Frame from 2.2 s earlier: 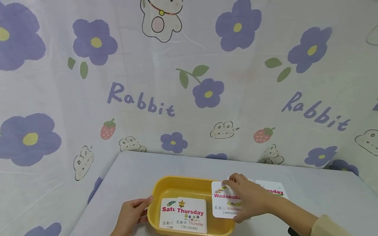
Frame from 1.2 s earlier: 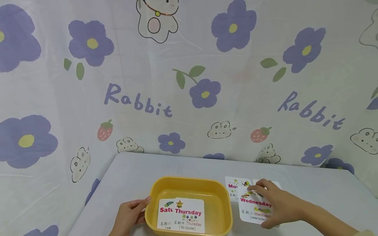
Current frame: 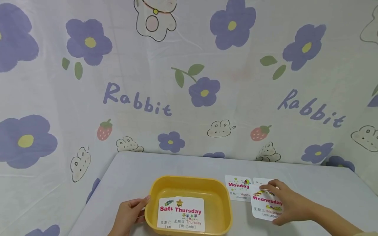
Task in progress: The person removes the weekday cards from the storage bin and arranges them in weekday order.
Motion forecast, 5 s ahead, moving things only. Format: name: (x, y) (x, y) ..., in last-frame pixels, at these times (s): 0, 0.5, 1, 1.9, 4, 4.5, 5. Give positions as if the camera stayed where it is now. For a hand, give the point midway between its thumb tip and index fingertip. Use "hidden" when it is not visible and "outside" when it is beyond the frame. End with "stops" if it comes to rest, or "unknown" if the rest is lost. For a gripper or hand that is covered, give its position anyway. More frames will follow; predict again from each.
white Wednesday flashcard: (267, 203) (284, 201) (294, 202) (301, 195) hidden (303, 197) (303, 197)
right hand: (260, 197) (275, 197) (284, 197) (290, 191) unknown

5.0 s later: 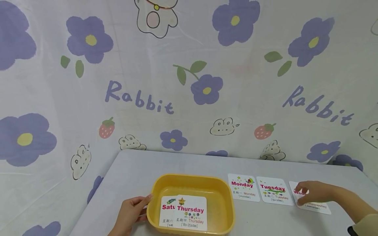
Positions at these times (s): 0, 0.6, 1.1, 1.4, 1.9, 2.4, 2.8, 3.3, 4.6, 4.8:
right hand: (288, 190) (266, 188) (254, 187) (247, 184) (232, 181) (210, 191) (200, 197) (189, 202) (188, 207) (188, 207)

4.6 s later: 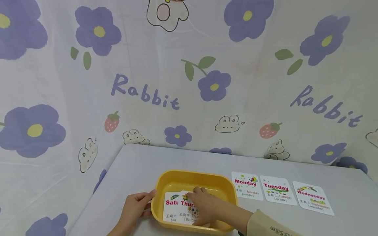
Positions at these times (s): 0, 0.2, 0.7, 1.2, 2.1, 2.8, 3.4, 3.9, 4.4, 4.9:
white Thursday flashcard: (196, 209) (195, 209) (193, 203) (196, 198) (234, 196) (261, 203) (259, 211) (256, 215) stops
right hand: (191, 203) (191, 203) (192, 198) (195, 193) (228, 192) (251, 197) (251, 204) (247, 207) (246, 210) (246, 210)

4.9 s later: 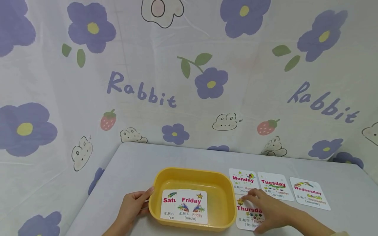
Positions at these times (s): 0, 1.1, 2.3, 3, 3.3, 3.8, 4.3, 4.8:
right hand: (243, 207) (244, 205) (250, 207) (238, 191) (231, 188) (216, 189) (196, 191) (194, 198)

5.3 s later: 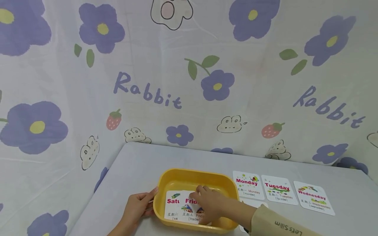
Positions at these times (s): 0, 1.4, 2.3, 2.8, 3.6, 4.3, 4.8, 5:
white Friday flashcard: (196, 208) (194, 202) (201, 200) (214, 197) (233, 197) (257, 206) (268, 210) (271, 211)
right hand: (196, 203) (197, 197) (203, 195) (214, 193) (231, 193) (252, 201) (261, 204) (264, 205)

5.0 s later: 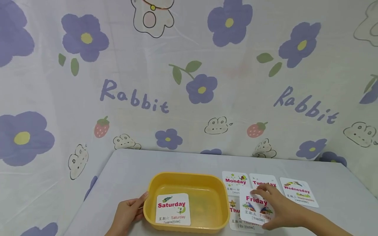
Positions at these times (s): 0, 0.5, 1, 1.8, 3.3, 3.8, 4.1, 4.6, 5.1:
white Friday flashcard: (258, 207) (273, 214) (276, 215) stops
right hand: (251, 202) (265, 209) (270, 211) (269, 213) (252, 197) (228, 189) (217, 188) (199, 192) (183, 198)

